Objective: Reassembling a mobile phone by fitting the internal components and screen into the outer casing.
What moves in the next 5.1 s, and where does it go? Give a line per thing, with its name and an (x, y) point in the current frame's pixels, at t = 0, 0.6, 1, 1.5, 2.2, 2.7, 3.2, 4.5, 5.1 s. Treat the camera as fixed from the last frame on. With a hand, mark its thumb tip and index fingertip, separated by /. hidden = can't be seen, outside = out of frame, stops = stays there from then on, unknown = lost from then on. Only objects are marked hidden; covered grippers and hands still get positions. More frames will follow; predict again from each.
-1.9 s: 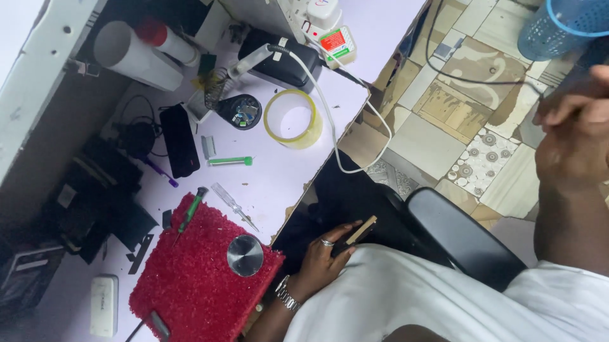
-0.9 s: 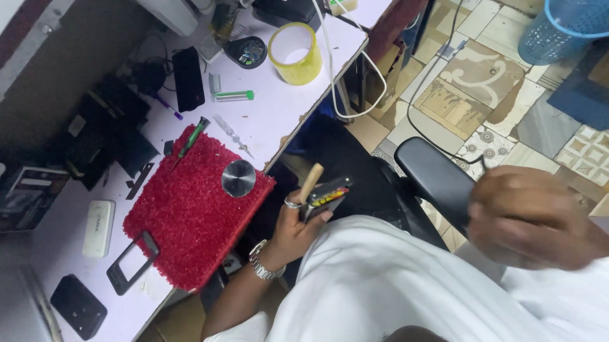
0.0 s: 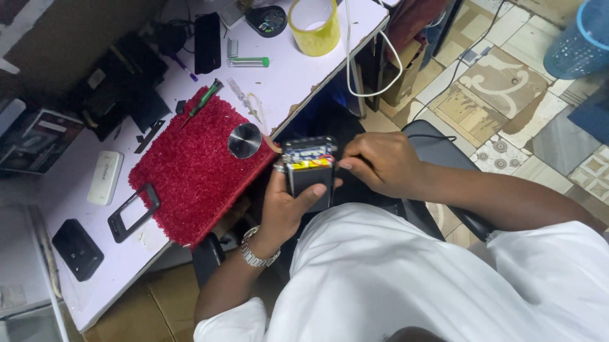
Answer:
opened black power bank with tan strap: (310, 175) (334, 182) (322, 168) (313, 170) (293, 176) (307, 183) (322, 184) (326, 181) (325, 180)
black charging cable: (430, 103) (430, 104) (428, 103) (424, 106) (412, 114) (419, 110) (420, 106) (410, 108) (402, 109)
left hand: (331, 185)/(315, 163) (350, 198)/(338, 177) (327, 184)/(308, 165) (317, 185)/(301, 156) (285, 182)/(300, 164) (299, 192)/(312, 172) (317, 196)/(319, 167) (330, 197)/(311, 168) (330, 198)/(313, 168)
right hand: (341, 160)/(344, 154) (340, 177)/(336, 160) (347, 176)/(345, 143) (355, 176)/(346, 150) (355, 181)/(348, 166) (366, 172)/(358, 168) (364, 168)/(358, 161) (362, 154)/(357, 154) (360, 154)/(357, 151)

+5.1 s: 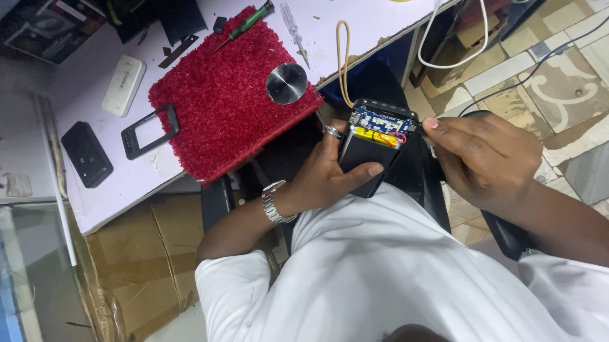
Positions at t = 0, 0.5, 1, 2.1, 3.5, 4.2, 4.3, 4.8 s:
opened black power bank with tan strap: (374, 148) (375, 146) (372, 143) (349, 156) (352, 120) (355, 122) (356, 122) (359, 124)
black charging cable: (509, 87) (508, 87) (500, 54) (456, 68) (451, 111) stops
left hand: (376, 169)/(361, 131) (375, 168)/(357, 131) (350, 131)/(350, 134) (356, 179)/(350, 173) (355, 139)/(341, 109) (357, 141)/(343, 114) (357, 141)/(344, 114) (359, 144)/(341, 118)
right hand: (433, 129)/(431, 125) (429, 132)/(430, 124) (412, 143)/(433, 110) (399, 150)/(415, 132) (375, 157)/(377, 160) (373, 158)/(373, 157) stops

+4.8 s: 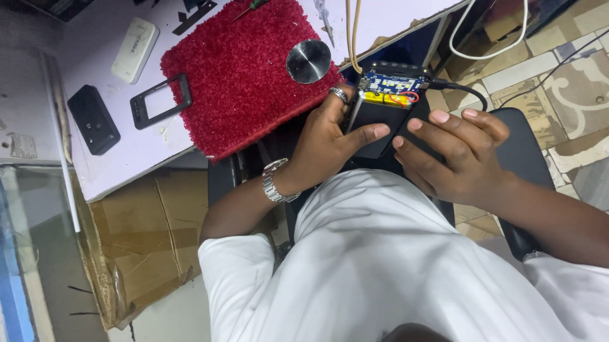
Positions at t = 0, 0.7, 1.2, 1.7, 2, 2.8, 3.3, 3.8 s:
opened black power bank with tan strap: (385, 110) (395, 127) (395, 131) stops
black charging cable: (491, 106) (539, 87) (535, 91) (533, 91) (533, 92) (531, 92) (534, 92) (529, 89)
left hand: (384, 132)/(366, 103) (388, 143)/(375, 114) (390, 150)/(376, 117) (393, 152)/(382, 123) (393, 153)/(380, 123) (392, 154)/(381, 128) (392, 155)/(384, 127) (393, 152)/(389, 117)
right hand: (397, 148)/(397, 143) (437, 131)/(450, 123) (439, 132)/(448, 124) (443, 119)/(454, 107) (440, 119)/(454, 108) (443, 121)/(456, 109) (441, 120)/(449, 110) (452, 109)/(455, 83)

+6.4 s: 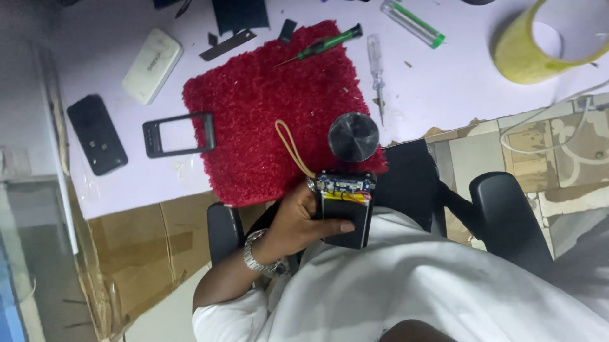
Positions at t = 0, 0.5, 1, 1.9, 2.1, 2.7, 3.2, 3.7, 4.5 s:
opened black power bank with tan strap: (345, 209) (313, 199) (270, 181) (252, 202) (255, 187) (265, 165) (263, 168) (264, 167) (269, 160)
black plastic casing frame: (179, 135) (179, 135) (179, 135) (179, 135) (179, 135) (183, 140) (184, 138) (192, 133) (151, 160)
left hand: (354, 231)/(349, 187) (319, 208)/(309, 174) (265, 196)/(262, 175) (233, 201)/(245, 185) (236, 215)/(215, 187) (159, 170)/(131, 160) (163, 167)/(140, 154) (187, 155)/(188, 153) (130, 195)/(125, 183)

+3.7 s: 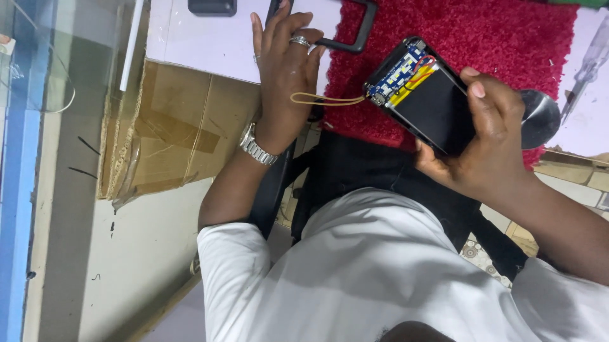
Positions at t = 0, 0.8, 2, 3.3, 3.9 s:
black plastic casing frame: (322, 20) (292, 18) (417, 90) (419, 91) (416, 95)
left hand: (318, 40)/(320, 38) (271, 43)/(266, 26) (390, 107)/(398, 89) (378, 101)/(384, 69) (381, 106)/(387, 79)
right hand: (422, 136)/(477, 87) (417, 137)/(441, 73) (419, 137)/(463, 70) (421, 146)/(467, 74) (415, 152)/(464, 73)

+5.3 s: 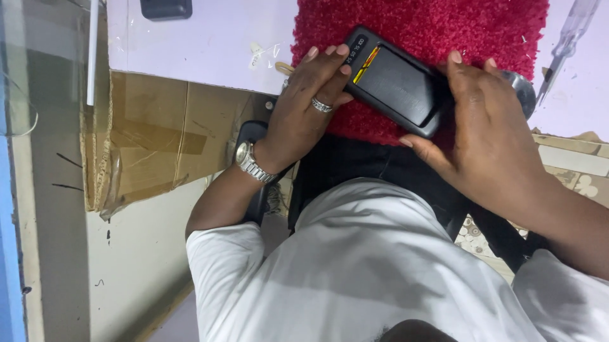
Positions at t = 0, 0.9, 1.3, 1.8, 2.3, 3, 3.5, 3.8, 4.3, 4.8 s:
black plastic casing frame: (396, 82) (395, 83) (392, 81) (397, 81) (414, 78) (370, 139) (361, 126) (364, 122) (363, 124) (371, 170)
left hand: (348, 93)/(350, 70) (347, 92)/(353, 75) (347, 93)/(355, 74) (351, 90)/(359, 70) (367, 129)/(370, 125) (368, 149)/(361, 99) (363, 132)/(354, 84) (360, 134)/(356, 84) (362, 131)/(355, 85) (375, 148)/(382, 133)
right hand: (403, 143)/(448, 61) (405, 154)/(428, 75) (393, 141)/(423, 83) (403, 137)/(444, 63) (419, 127)/(512, 30) (426, 178)/(429, 116) (420, 138)/(430, 88) (428, 130)/(440, 85) (426, 127)/(436, 83) (431, 124)/(434, 85)

